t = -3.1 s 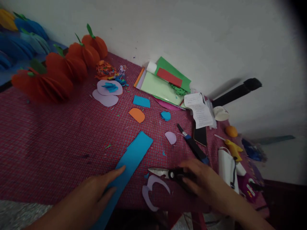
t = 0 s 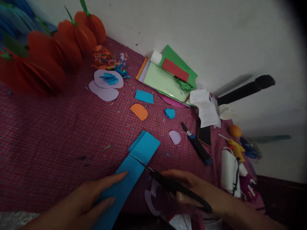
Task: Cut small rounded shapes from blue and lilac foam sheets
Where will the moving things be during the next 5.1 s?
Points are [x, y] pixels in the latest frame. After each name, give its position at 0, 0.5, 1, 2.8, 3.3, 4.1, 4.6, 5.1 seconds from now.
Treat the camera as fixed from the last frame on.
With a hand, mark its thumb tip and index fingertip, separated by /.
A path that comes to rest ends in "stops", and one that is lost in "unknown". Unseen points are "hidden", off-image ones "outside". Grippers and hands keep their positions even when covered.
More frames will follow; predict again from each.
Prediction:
black-handled scissors: [166, 181] [166, 183] [170, 188] [187, 175] stops
long blue foam strip: [120, 187] [120, 187] hidden [87, 185] [87, 187] [73, 168] [72, 168] [75, 203]
small blue foam rectangle: [144, 96] [144, 96] [144, 96] [144, 96] [144, 96] [141, 94] [144, 88] [105, 141]
right hand: [177, 207]/[157, 181] [167, 202]/[156, 185] [187, 220]/[161, 185] [144, 167]/[140, 152] [149, 160]/[145, 158] [141, 101]/[140, 96] [152, 90]/[146, 88] [121, 133]/[109, 137]

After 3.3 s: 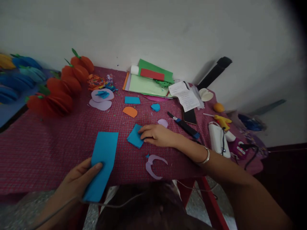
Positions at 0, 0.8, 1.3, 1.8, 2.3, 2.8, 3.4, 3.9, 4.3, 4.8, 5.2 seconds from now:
long blue foam strip: [102, 165] [90, 155] [90, 154] [97, 178] [104, 204] [104, 204] [103, 205] [102, 204] [103, 205] [104, 201] [104, 199]
small blue foam rectangle: [132, 100] [129, 100] [130, 95] [108, 134] [101, 174] [102, 181] [102, 181] [102, 181] [102, 181] [106, 178] [106, 177]
left hand: [107, 163]/[107, 156] [94, 155]/[92, 156] [93, 153]/[94, 150] unknown
right hand: [144, 143]/[141, 143] [130, 105]/[129, 102] [136, 94]/[131, 94] [118, 127]/[110, 131] [112, 163]/[104, 173] [115, 171]/[108, 179] [113, 173]/[106, 180] [112, 174]/[106, 181] [112, 173]/[106, 181] [138, 156]/[120, 155] [184, 156]/[177, 146]

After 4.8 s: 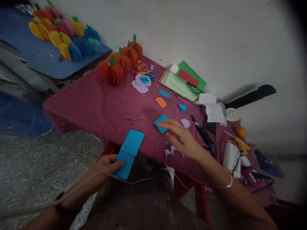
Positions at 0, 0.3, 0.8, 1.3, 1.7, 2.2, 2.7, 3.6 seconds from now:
black-handled scissors: [195, 147] [195, 149] [198, 150] [203, 155] [175, 182] [151, 166] [149, 165] [148, 167]
right hand: [168, 135]/[157, 128] [197, 156]/[194, 146] [206, 162]/[202, 148] [211, 165]/[207, 149] [190, 202]/[167, 175] [158, 178]/[147, 163] [157, 178]/[144, 165] [153, 178]/[145, 167]

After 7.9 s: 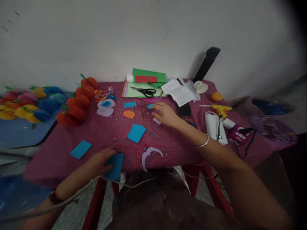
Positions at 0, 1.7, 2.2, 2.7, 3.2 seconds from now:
stack of blue foam rectangles: [136, 133] [136, 133] [137, 132] [136, 124] [136, 124]
small blue foam rectangle: hidden [140, 122] [149, 119] hidden hidden
right hand: [153, 113]/[148, 111] [143, 122]/[146, 122] [151, 118]/[153, 117] [146, 125]/[146, 121] [143, 123]/[141, 119]

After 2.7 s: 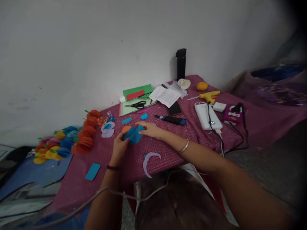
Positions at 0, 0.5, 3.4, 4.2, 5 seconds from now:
stack of blue foam rectangles: [132, 135] [133, 136] [134, 140] [131, 142] [130, 142]
right hand: [138, 134]/[137, 130] [139, 133]/[136, 130] [135, 150]/[132, 138] [135, 145]/[133, 140] [134, 127]/[133, 127]

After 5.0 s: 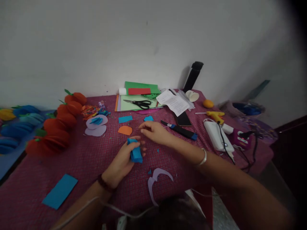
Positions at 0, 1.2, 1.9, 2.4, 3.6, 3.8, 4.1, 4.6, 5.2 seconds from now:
stack of blue foam rectangles: [135, 151] [127, 149] [133, 156] [134, 154] [134, 154] [134, 154] [134, 154] [134, 154] hidden
small blue foam rectangle: [125, 119] [137, 134] [146, 131] [145, 132] [143, 142] [142, 143] [145, 146] [141, 147] [141, 146]
left hand: [141, 143]/[140, 138] [134, 135]/[130, 135] [140, 153]/[141, 142] [138, 144]/[133, 128] [142, 144]/[139, 149] [142, 144]/[137, 143] [147, 148]/[145, 145] [149, 150]/[148, 155] [142, 147]/[138, 158]
right hand: [141, 130]/[138, 130] [136, 136]/[136, 135] [151, 135]/[152, 134] [152, 136]/[154, 138] [149, 140]/[155, 142] [149, 141]/[151, 138] [147, 145]/[150, 148] [148, 145]/[150, 148] [143, 153]/[147, 152]

